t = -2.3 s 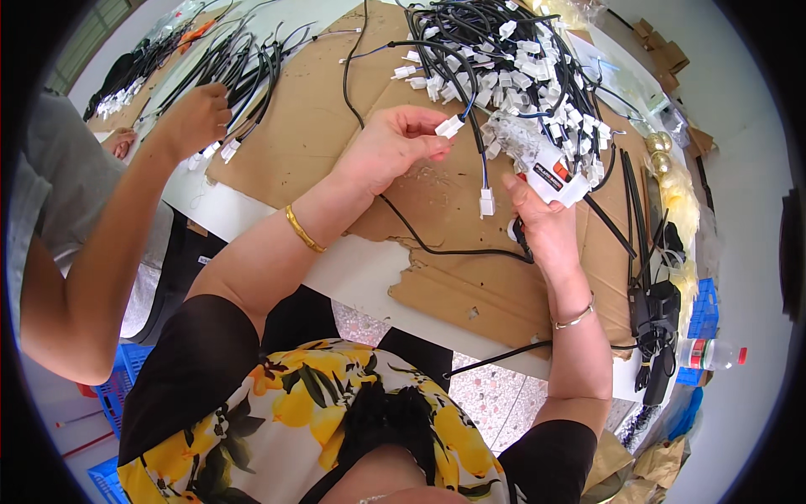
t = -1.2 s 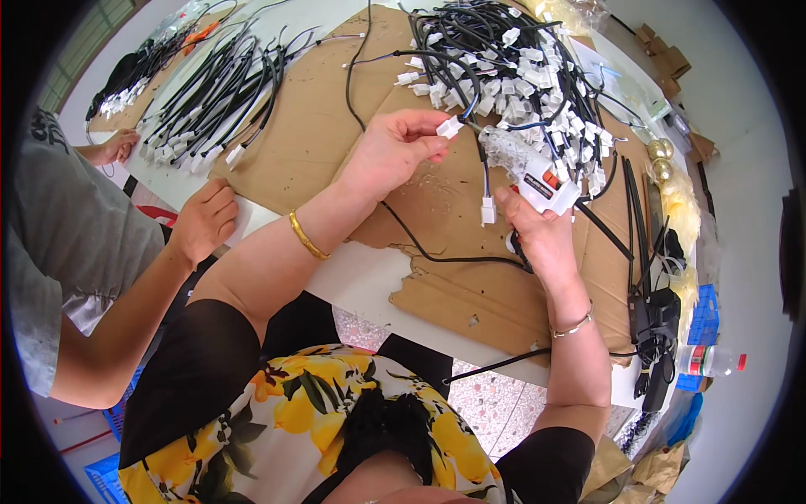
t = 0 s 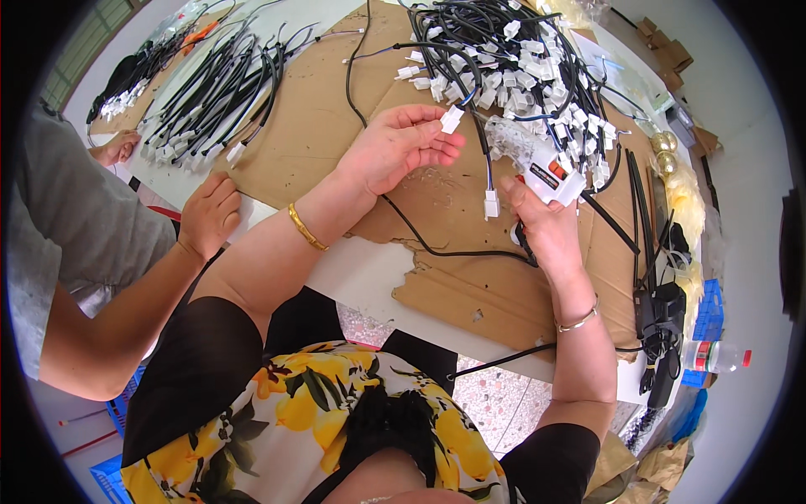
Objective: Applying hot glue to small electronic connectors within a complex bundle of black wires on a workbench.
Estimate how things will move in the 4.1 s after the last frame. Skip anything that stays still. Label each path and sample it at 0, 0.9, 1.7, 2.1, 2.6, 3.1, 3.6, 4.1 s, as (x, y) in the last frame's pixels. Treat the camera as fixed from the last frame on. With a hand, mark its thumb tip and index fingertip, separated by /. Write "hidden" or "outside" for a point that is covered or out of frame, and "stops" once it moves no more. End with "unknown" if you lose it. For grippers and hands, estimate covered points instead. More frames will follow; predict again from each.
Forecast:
white hot glue gun: (543, 170) (561, 178) (568, 172) (569, 181) (568, 170) (565, 180) (553, 169) (571, 169)
black cable with white connector: (452, 52) outside hidden hidden hidden hidden hidden hidden
left hand: (436, 121)/(449, 118) outside outside (263, 71)/(260, 54) (258, 144)/(258, 120) (222, 142)/(223, 123) (439, 28)/(437, 25) (529, 13)/outside
right hand: (506, 179)/(512, 180) (520, 177)/(522, 179) (533, 174)/(532, 171) (535, 173)/(533, 176) (538, 166)/(536, 172) (527, 177)/(524, 182) (519, 182)/(517, 182) (538, 168)/(532, 171)

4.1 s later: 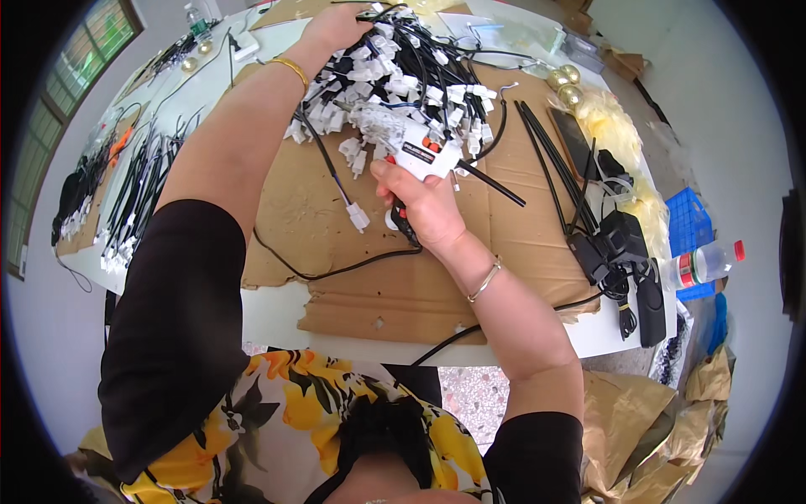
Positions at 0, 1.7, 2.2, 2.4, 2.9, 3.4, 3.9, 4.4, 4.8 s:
white hot glue gun: (417, 151) (447, 143) (455, 145) (450, 132) (450, 145) (438, 145) (439, 147) stops
black cable with white connector: hidden hidden hidden hidden hidden (264, 80) (256, 76) (267, 68) (291, 94)
left hand: (368, 19)/(358, 8) (293, 149)/(295, 141) (282, 138)/(294, 139) (277, 136)/(290, 137) (290, 143)/(303, 128) (274, 147)/(282, 130) (274, 146)/(273, 123) (281, 153)/(279, 126) (299, 163)/(299, 139)
right hand: (379, 166)/(379, 171) (422, 149)/(423, 170) (435, 136)/(435, 157) (438, 128)/(436, 154) (420, 151)/(421, 172) (405, 160)/(404, 166) (404, 162)/(403, 162) (396, 161)/(398, 162) (400, 167)/(398, 163)

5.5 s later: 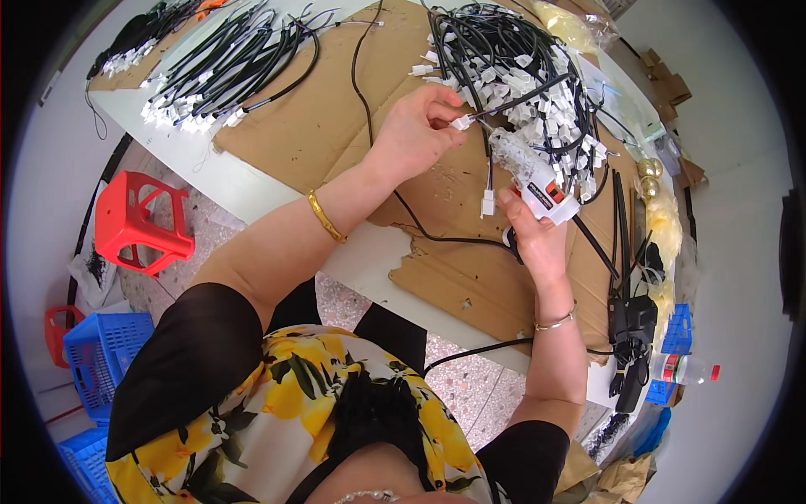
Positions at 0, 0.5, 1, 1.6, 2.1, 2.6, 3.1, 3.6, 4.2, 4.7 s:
black cable with white connector: (534, 92) (535, 91) (539, 94) (543, 106) (535, 99) (545, 105) (550, 110) (556, 110) (554, 108) (539, 89)

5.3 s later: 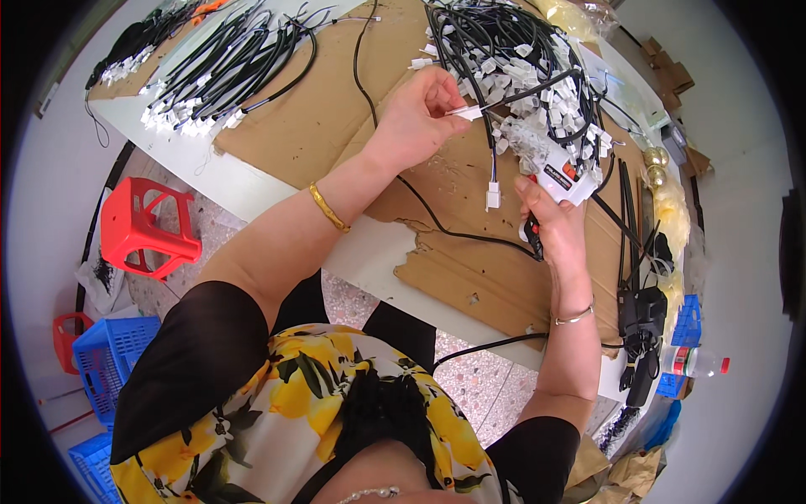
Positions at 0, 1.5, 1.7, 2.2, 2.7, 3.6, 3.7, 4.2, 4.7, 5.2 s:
black cable with white connector: (545, 84) (556, 95) (557, 97) (564, 127) (565, 122) (566, 132) (566, 128) (568, 122) (564, 105) (564, 102)
left hand: (463, 122)/(453, 97) (462, 120)/(450, 99) (460, 119)/(450, 100) (459, 118)/(450, 102) (460, 119)/(448, 101) (460, 120)/(449, 103) (460, 119)/(448, 101) (459, 108)/(454, 100) (455, 104)/(454, 98) (453, 104)/(452, 97)

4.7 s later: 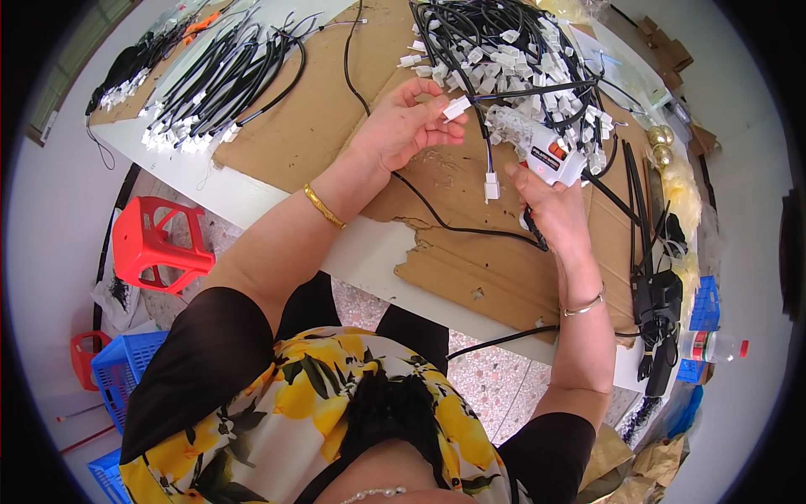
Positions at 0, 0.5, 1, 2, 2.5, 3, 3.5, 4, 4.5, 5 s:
white hot glue gun: (544, 151) (548, 149) (587, 162) (589, 151) (603, 155) (600, 151) (625, 165) (567, 166) (549, 171) (543, 169)
black cable with white connector: (557, 88) (557, 86) outside hidden hidden hidden hidden hidden hidden hidden
black cable with white connector: (472, 91) (472, 91) (472, 91) (472, 91) (469, 77) (482, 55) (495, 33) (454, 43) (491, 44) (492, 44)
left hand: (446, 98)/(445, 93) (443, 98)/(443, 92) outside (327, 94)/(325, 79) (497, 146)/(484, 149) outside (494, 87)/(505, 71) (450, 118)/(453, 103) (452, 131)/(441, 113) (451, 129)/(439, 111)
right hand: (510, 164)/(519, 166) (513, 165)/(521, 166) (554, 167)/(548, 169) (556, 151)/(552, 167) (572, 147)/(563, 154) (570, 150)/(560, 161) (589, 151)/(576, 167) (531, 179)/(528, 178) (515, 191)/(516, 184) (510, 184)/(512, 185)

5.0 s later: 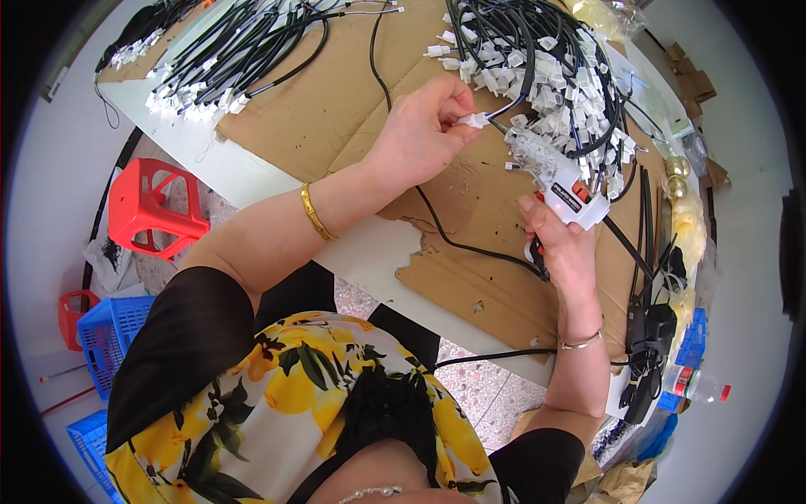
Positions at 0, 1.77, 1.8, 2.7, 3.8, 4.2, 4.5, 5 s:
black cable with white connector: (529, 48) (527, 47) (527, 48) (501, 43) (506, 53) stops

